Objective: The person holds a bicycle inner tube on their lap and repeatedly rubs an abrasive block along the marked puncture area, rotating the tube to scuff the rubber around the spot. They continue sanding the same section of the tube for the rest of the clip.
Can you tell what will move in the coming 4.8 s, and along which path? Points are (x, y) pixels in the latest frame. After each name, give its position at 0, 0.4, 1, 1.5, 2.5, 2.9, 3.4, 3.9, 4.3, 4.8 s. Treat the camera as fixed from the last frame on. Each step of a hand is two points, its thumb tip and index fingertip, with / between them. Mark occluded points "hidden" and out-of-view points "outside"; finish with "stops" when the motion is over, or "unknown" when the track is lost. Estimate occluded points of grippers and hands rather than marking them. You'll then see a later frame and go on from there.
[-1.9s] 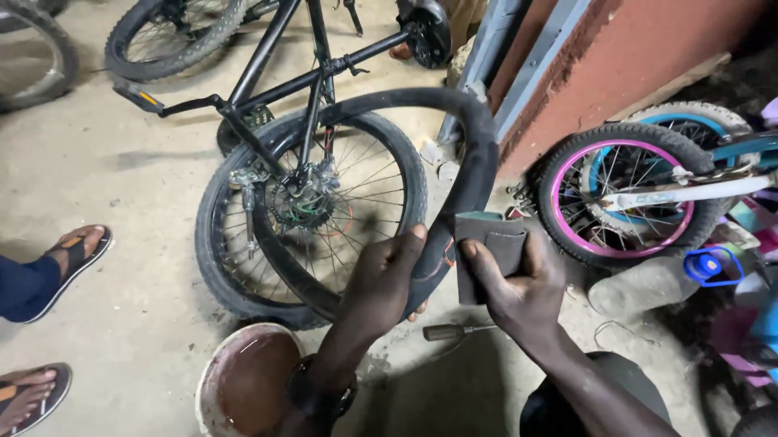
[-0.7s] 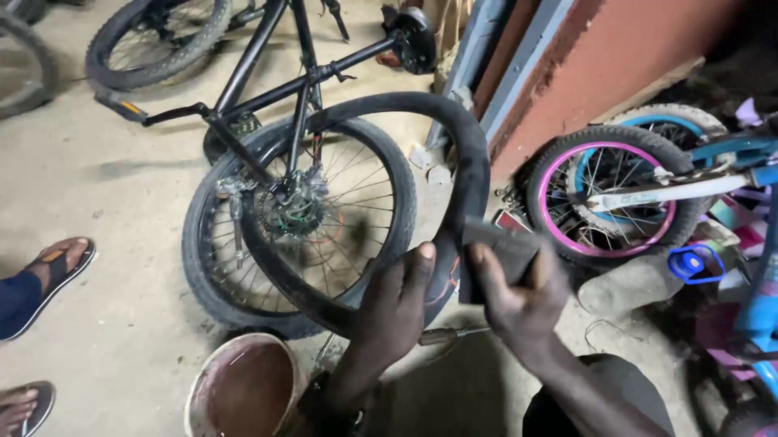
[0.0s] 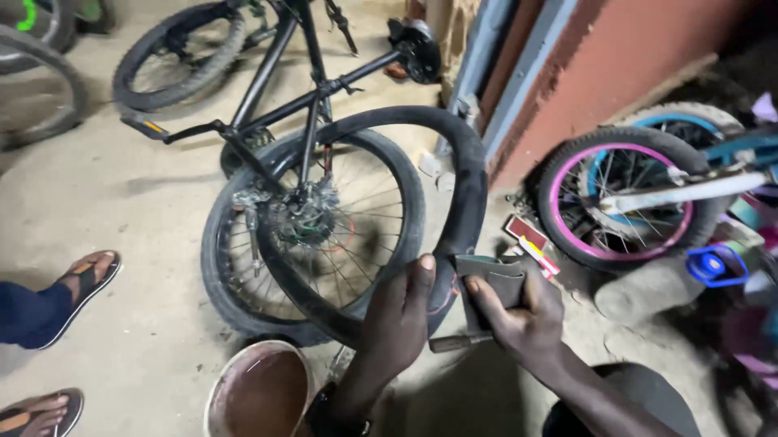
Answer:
black bicycle inner tube: (468, 202) (460, 195) (461, 196) (484, 192) (480, 205) (480, 203) (468, 197) (466, 197) (469, 203) (456, 197)
folded dark sandpaper block: (490, 285) (502, 287) (486, 274) (500, 254) (517, 269) (493, 271) (485, 290) (478, 300) (459, 317) (460, 318)
left hand: (429, 264)/(441, 296) (418, 256)/(424, 291) (419, 257)/(438, 272) (455, 326)/(433, 255) (439, 256)/(435, 295) (432, 253)/(433, 303) (420, 255)/(427, 301) (432, 262)/(434, 273) (436, 268)/(450, 295) (429, 275)/(447, 285)
right hand: (478, 278)/(497, 267) (486, 292)/(495, 277) (471, 280)/(481, 267) (481, 254)/(496, 239) (495, 266)/(510, 262) (473, 269)/(492, 262) (471, 289)/(487, 276) (469, 307)/(480, 280) (448, 341)/(468, 294) (445, 341)/(472, 296)

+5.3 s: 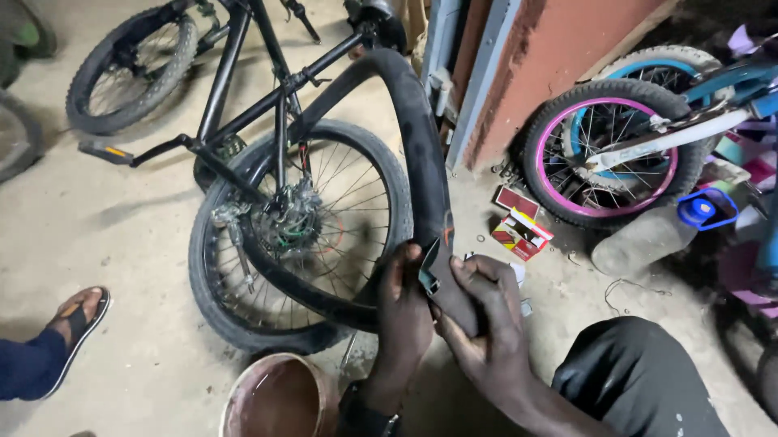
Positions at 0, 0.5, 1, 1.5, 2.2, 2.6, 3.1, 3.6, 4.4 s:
black bicycle inner tube: (425, 172) (419, 174) (412, 174) (406, 178) (398, 168) (400, 167) (395, 176) (410, 182) (411, 170)
folded dark sandpaper block: (449, 289) (451, 292) (448, 298) (440, 300) (438, 308) (436, 300) (437, 309) (449, 308) (480, 275)
left hand: (428, 272)/(424, 253) (419, 273)/(422, 256) (404, 263)/(419, 257) (400, 262)/(421, 269) (393, 255)/(416, 265) (406, 276)/(402, 254) (404, 281)/(398, 268) (418, 292)/(410, 266) (389, 246)/(411, 266)
right hand: (433, 311)/(456, 266) (438, 316)/(458, 267) (441, 322)/(453, 275) (434, 326)/(444, 278) (431, 333)/(440, 284) (428, 322)/(437, 274) (429, 329)/(435, 284) (446, 332)/(447, 279) (477, 303)/(493, 257)

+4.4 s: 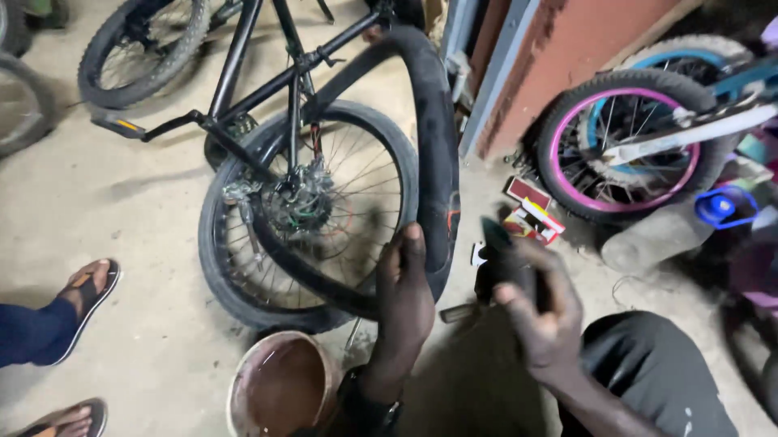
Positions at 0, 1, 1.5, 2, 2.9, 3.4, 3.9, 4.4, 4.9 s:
black bicycle inner tube: (439, 155) (458, 162) (454, 170) (458, 170) (464, 175) (465, 163) (461, 166) stops
folded dark sandpaper block: (503, 267) (485, 253) (481, 268) (498, 266) (518, 247) (489, 228) (485, 267) (486, 275) (499, 242)
left hand: (412, 233)/(432, 254) (433, 235)/(447, 244) (423, 244)/(435, 274) (428, 248)/(445, 263) (435, 250)/(455, 261) (432, 251)/(444, 257) (429, 249)/(448, 265) (422, 244)/(442, 259) (429, 250)/(441, 254)
right hand: (499, 296)/(517, 250) (463, 259)/(490, 236) (472, 280)/(496, 255) (486, 279)/(520, 251) (510, 254)/(543, 227) (482, 243)/(513, 207) (477, 277)/(498, 251) (478, 289)/(499, 261) (493, 254)/(522, 224)

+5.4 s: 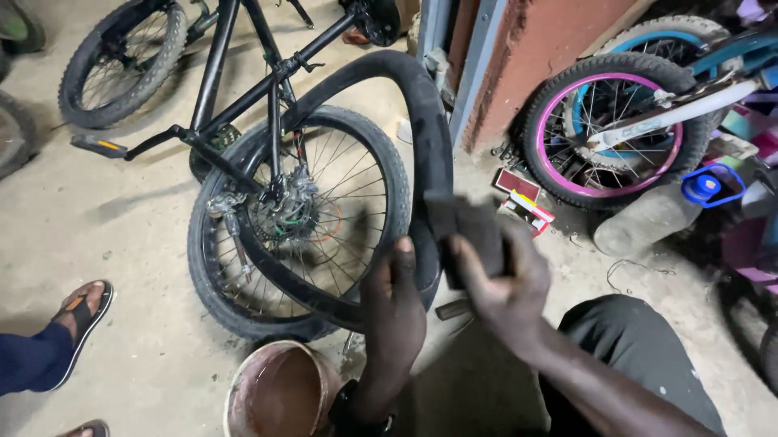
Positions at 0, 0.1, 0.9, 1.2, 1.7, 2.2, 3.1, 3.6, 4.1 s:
black bicycle inner tube: (433, 164) (430, 165) (443, 161) (446, 153) (445, 155) (458, 157) (460, 170) (456, 163) (470, 183)
folded dark sandpaper block: (466, 234) (465, 274) (471, 234) (480, 233) (474, 224) (493, 231) (501, 246) (482, 243) (497, 270)
left hand: (403, 248)/(425, 267) (402, 246)/(430, 242) (407, 224)/(426, 268) (406, 222)/(424, 262) (402, 226)/(425, 266) (415, 237)/(427, 282) (432, 249)/(438, 291) (427, 254)/(433, 274) (436, 236)/(434, 274)
right hand: (458, 248)/(489, 219) (460, 287)/(474, 257) (459, 242)/(486, 215) (457, 238)/(488, 207) (459, 236)/(491, 214) (472, 237)/(506, 209) (495, 262)/(514, 222) (474, 260)/(493, 226) (485, 222)/(511, 207)

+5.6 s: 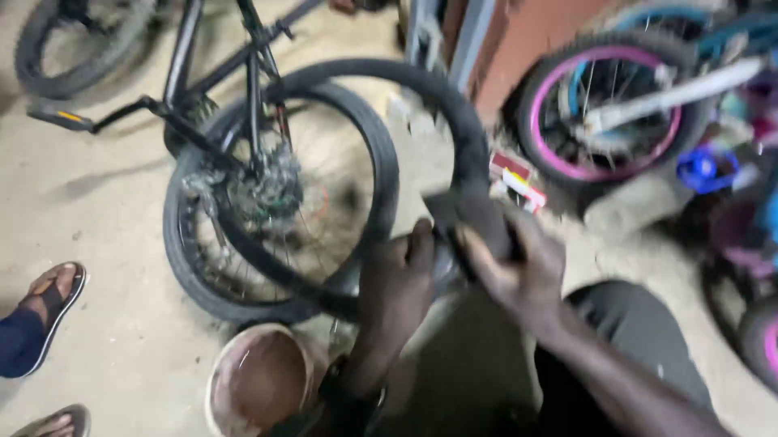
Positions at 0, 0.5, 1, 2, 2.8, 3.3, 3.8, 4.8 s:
black bicycle inner tube: (470, 158) (449, 149) (443, 136) (430, 131) (440, 140) (441, 143) (428, 149) (433, 151)
folded dark sandpaper block: (469, 226) (503, 235) (464, 219) (476, 216) (471, 218) (469, 224) (475, 249) (463, 231)
left hand: (420, 231)/(432, 280) (392, 210)/(398, 269) (393, 213)/(400, 263) (398, 221)/(424, 245) (420, 236)/(430, 253) (413, 232)/(426, 258) (390, 226)/(424, 247) (388, 227)/(417, 272)
right hand: (459, 236)/(488, 213) (488, 244)/(516, 228) (439, 227)/(470, 206) (470, 232)/(491, 203) (465, 228)/(484, 198) (463, 235)/(489, 203) (468, 262)/(487, 237) (456, 244)/(489, 212)

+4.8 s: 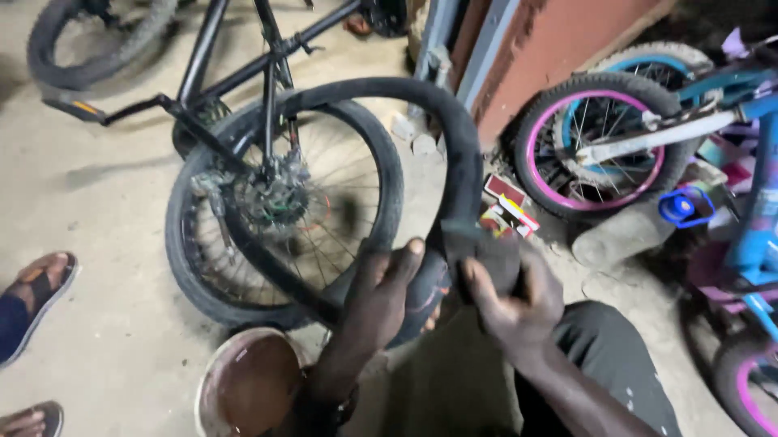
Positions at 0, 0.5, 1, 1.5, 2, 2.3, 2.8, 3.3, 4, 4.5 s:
black bicycle inner tube: (463, 180) (458, 172) (444, 165) (449, 165) (461, 175) (470, 176) (449, 158) (432, 155) (387, 148) (367, 145)
folded dark sandpaper block: (481, 256) (477, 244) (491, 275) (474, 254) (484, 253) (487, 256) (471, 235) (475, 229) (424, 276) (436, 286)
left hand: (414, 244)/(435, 289) (411, 242)/(438, 280) (396, 234)/(426, 264) (401, 237)/(428, 265) (424, 253)/(447, 278) (425, 247)/(446, 279) (403, 221)/(415, 254) (396, 208)/(418, 242) (342, 196)/(376, 212) (327, 185)/(362, 194)
right hand: (474, 267)/(507, 241) (468, 253)/(497, 228) (478, 286)/(494, 273) (467, 268)/(490, 242) (475, 270)/(502, 228) (474, 272)/(507, 244) (458, 244)/(496, 224) (461, 235)/(485, 219) (426, 302)/(422, 279) (449, 313)/(461, 297)

